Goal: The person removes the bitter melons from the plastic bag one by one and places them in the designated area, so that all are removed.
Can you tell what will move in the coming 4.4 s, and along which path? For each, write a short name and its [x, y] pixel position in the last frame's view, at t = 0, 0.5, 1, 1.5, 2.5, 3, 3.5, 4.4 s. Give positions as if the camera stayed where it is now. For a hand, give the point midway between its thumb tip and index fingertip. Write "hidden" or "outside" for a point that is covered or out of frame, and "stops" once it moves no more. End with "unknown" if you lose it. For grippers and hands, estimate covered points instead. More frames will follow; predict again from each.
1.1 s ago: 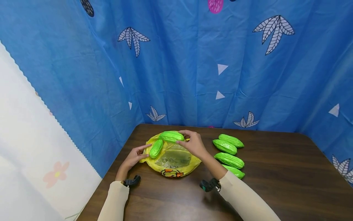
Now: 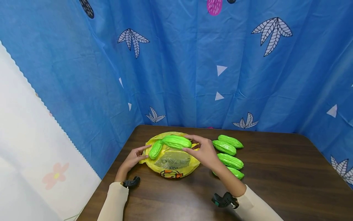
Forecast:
green bitter melon: [177, 142] [183, 144] [192, 146] [203, 145] [222, 143] [230, 142] [238, 141] [249, 143]
right hand: [183, 144] [190, 146] [200, 148] [213, 148] [232, 145] [240, 144] [248, 143] [260, 145]

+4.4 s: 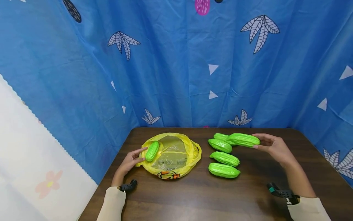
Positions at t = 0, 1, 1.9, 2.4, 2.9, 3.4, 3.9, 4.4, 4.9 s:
green bitter melon: [244, 140] [251, 146] [252, 149] stops
right hand: [254, 141] [263, 147] [262, 151] [261, 151] [261, 150] [261, 150] [265, 147] [264, 141] [255, 138]

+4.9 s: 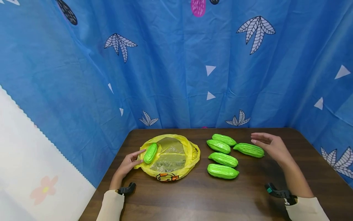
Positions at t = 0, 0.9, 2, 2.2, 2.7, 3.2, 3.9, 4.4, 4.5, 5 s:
right hand: [253, 138] [233, 141] [209, 155] [203, 159] [187, 164] [173, 160] [160, 156] [156, 154] [155, 154] [153, 151]

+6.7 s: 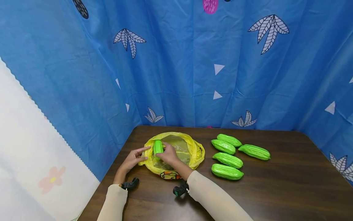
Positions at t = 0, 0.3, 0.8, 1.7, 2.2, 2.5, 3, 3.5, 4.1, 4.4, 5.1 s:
green bitter melon: [158, 148] [159, 148] [160, 148] [167, 148] [170, 148] [176, 147] [187, 145] [200, 145] [217, 147] [226, 148] [242, 154]
right hand: [157, 150] [160, 150] [162, 149] [171, 147] [176, 146] [182, 146] [196, 144] [210, 143] [229, 146] [239, 148] [255, 153]

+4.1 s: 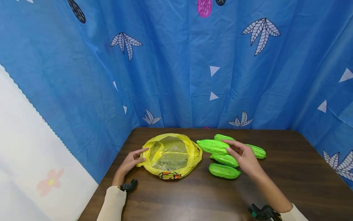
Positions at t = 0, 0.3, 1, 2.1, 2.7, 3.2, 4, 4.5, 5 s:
green bitter melon: [213, 147] [223, 148] [238, 153] [252, 158] [256, 161] [256, 162] [254, 163] stops
right hand: [225, 145] [235, 147] [250, 152] [266, 159] [270, 161] [268, 162] [267, 163] stops

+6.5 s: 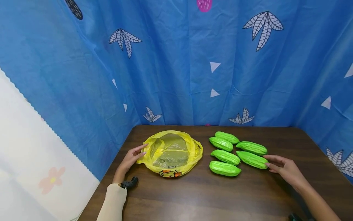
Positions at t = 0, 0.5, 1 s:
left hand: [145, 150] [142, 145] [138, 142]
right hand: [266, 161] [274, 159] [281, 148]

